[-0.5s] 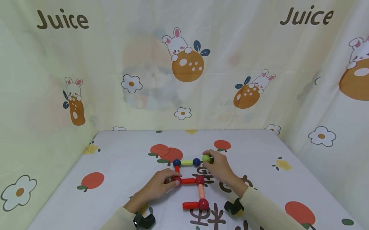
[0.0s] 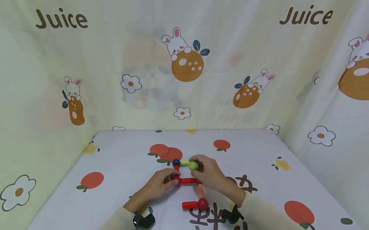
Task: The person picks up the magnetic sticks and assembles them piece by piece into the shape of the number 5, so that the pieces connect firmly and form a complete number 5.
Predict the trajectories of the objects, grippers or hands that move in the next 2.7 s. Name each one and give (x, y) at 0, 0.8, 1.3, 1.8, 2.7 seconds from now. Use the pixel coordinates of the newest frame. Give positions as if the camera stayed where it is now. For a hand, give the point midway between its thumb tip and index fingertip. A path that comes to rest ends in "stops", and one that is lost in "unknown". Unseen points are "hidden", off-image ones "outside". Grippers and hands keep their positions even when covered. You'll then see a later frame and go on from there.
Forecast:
light green magnetic ball: (193, 166) (179, 188) (175, 203) (175, 208) hidden
right hand: (196, 165) (182, 188) (178, 203) (178, 208) unknown

